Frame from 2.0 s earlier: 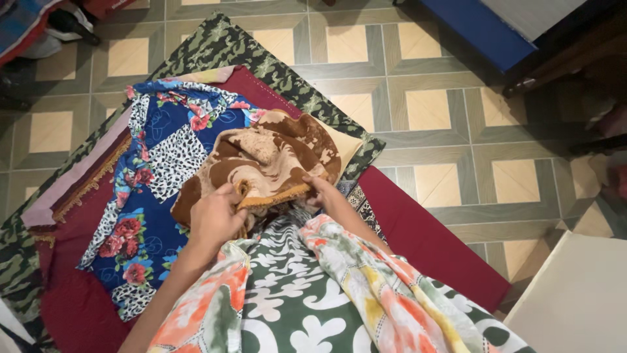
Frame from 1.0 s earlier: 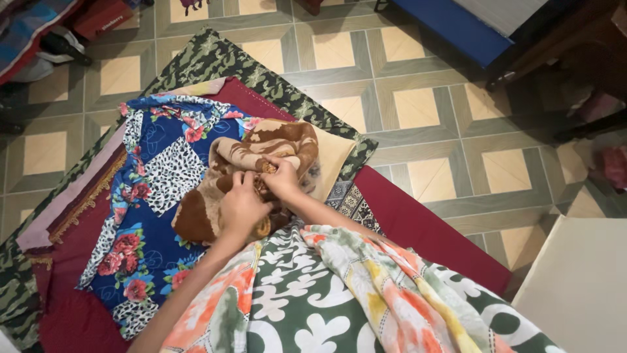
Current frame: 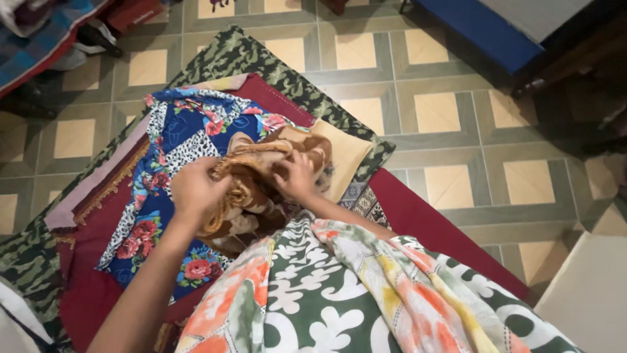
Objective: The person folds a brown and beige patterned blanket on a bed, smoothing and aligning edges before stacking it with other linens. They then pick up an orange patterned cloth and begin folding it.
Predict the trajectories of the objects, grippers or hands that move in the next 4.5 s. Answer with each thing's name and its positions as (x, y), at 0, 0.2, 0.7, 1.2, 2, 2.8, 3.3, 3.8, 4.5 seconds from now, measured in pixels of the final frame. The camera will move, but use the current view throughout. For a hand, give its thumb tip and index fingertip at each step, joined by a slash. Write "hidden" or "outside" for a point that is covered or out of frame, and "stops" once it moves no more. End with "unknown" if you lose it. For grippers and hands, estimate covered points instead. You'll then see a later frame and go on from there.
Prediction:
brown and beige patterned blanket: (259, 186) (249, 189) (236, 192) (213, 177) (234, 179) (235, 178) (232, 189) (239, 210) (265, 213)
left hand: (231, 177)/(219, 167) (209, 175)/(194, 167) (191, 190)/(175, 177) (126, 138)/(115, 136) (180, 132)/(170, 122) (184, 134)/(175, 129) (124, 155)/(112, 150) (222, 191)/(199, 112) (243, 181)/(237, 161)
right hand: (276, 176)/(279, 161) (258, 173)/(270, 154) (281, 151)/(285, 142) (298, 169)/(291, 162) (247, 166)/(270, 155) (306, 164)/(305, 155) (314, 131)/(311, 124) (226, 146)/(224, 137) (293, 184)/(289, 160)

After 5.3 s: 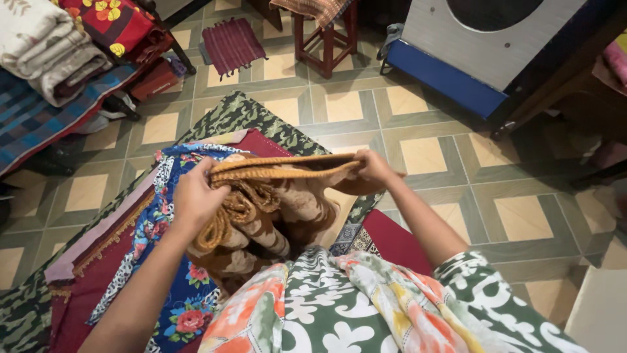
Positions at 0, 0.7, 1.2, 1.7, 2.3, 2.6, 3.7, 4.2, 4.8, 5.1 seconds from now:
brown and beige patterned blanket: (272, 208) (276, 206) (246, 195) (153, 50) (203, 99) (256, 161) (250, 154) (244, 157) (241, 159) (239, 162)
left hand: (226, 185)/(220, 169) (200, 190)/(192, 177) (175, 162)/(168, 156) outside (48, 142)/(36, 150) (199, 184)/(195, 179) (302, 182)/(303, 177) (291, 182)/(288, 166) (299, 175)/(300, 167) (296, 168)/(298, 161)
right hand: (356, 173)/(352, 166) (373, 144)/(360, 130) (287, 107)/(280, 108) outside (364, 61)/(358, 55) (333, 147)/(329, 146) (313, 181)/(314, 169) (323, 172)/(322, 164) (305, 175)/(304, 168) (310, 177)/(311, 171)

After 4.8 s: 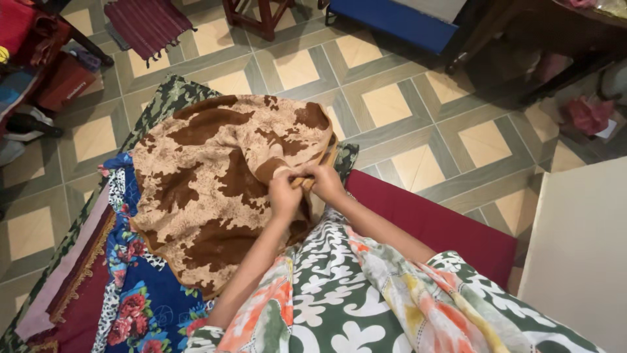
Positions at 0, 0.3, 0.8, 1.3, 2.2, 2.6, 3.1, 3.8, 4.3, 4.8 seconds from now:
brown and beige patterned blanket: (225, 181) (224, 186) (224, 191) (236, 186) (246, 184) (243, 193) (230, 209) (244, 208) (244, 202) (239, 220)
left hand: (297, 183)/(296, 173) (293, 176)/(293, 168) (274, 169)/(275, 156) (301, 180)/(296, 165) (273, 197)/(271, 177) (277, 175)/(280, 167) (261, 213)/(219, 168) (247, 178)/(236, 176) (281, 186)/(261, 173) (213, 196)/(182, 180)
right hand: (305, 182)/(302, 174) (313, 183)/(312, 178) (296, 185)/(293, 182) (300, 181)/(299, 171) (278, 197)/(271, 185) (287, 182)/(276, 171) (260, 191)/(256, 181) (309, 175)/(303, 168) (279, 175)/(276, 169) (341, 202)/(340, 195)

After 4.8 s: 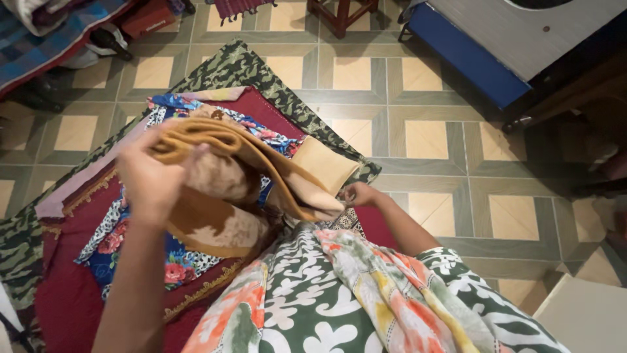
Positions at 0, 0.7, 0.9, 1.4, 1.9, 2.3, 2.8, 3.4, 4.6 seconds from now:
brown and beige patterned blanket: (233, 181) (218, 180) (222, 183) (216, 191) (201, 201) (211, 203) (170, 172) (18, 105) (183, 161)
left hand: (208, 151)/(186, 127) (146, 154)/(124, 148) (166, 173)/(147, 163) (216, 203)/(193, 187) (218, 233)/(205, 214) (170, 281)/(169, 261) (137, 266)/(133, 257) outside (189, 267)/(193, 268)
right hand: (338, 203)/(341, 196) (337, 165)/(333, 167) (372, 140)/(374, 137) (348, 156)/(327, 183) (290, 175)/(284, 178) (337, 131)/(323, 135) (297, 152)/(293, 158) outside (303, 151)/(305, 154)

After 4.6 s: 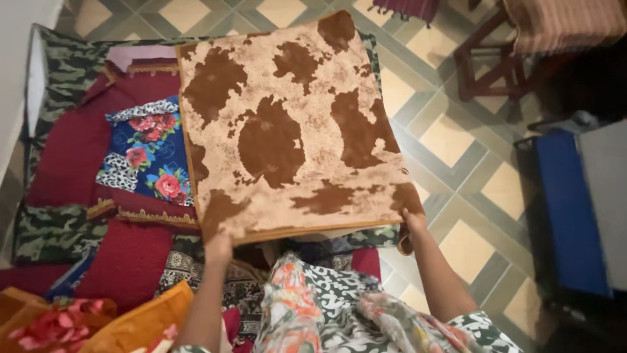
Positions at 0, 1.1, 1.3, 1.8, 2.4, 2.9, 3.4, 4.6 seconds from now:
brown and beige patterned blanket: (289, 137) (279, 100) (275, 102) (269, 109) (271, 102) (278, 102) (282, 129) (286, 125)
left hand: (229, 234)/(231, 237) (250, 146)/(252, 133) (245, 155)/(245, 139) (233, 162)/(236, 148) (224, 149)/(226, 148) (219, 153)/(219, 152) (232, 158)/(230, 156) (253, 118)/(246, 107)
right hand: (401, 203)/(399, 205) (339, 139)/(339, 122) (352, 145)/(354, 130) (364, 135)/(365, 145) (364, 126)/(368, 125) (383, 123)/(385, 119) (363, 124)/(366, 119) (311, 143)/(309, 132)

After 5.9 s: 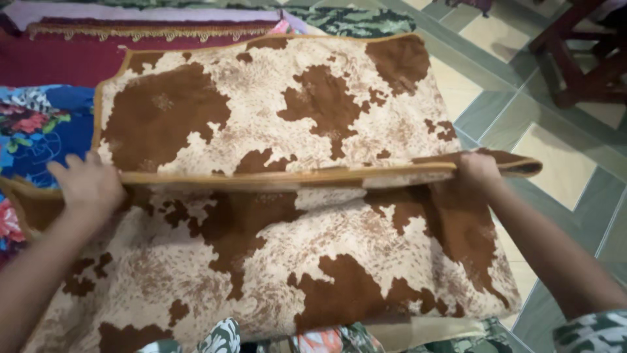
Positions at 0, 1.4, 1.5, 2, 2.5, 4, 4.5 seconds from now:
brown and beige patterned blanket: (284, 191) (267, 189) (274, 193) (301, 182) (286, 198) (265, 185) (259, 183)
left hand: (113, 181)/(103, 178) (184, 279)/(170, 254) (158, 285)/(138, 263) (89, 300)/(30, 296) (38, 301)/(13, 314) (102, 301)/(110, 305) (45, 285)/(32, 268)
right hand: (449, 177)/(455, 166) (425, 246)/(433, 221) (435, 242)/(443, 218) (471, 235)/(485, 220) (503, 240)/(517, 233) (471, 239)/(471, 255) (506, 226)/(511, 215)

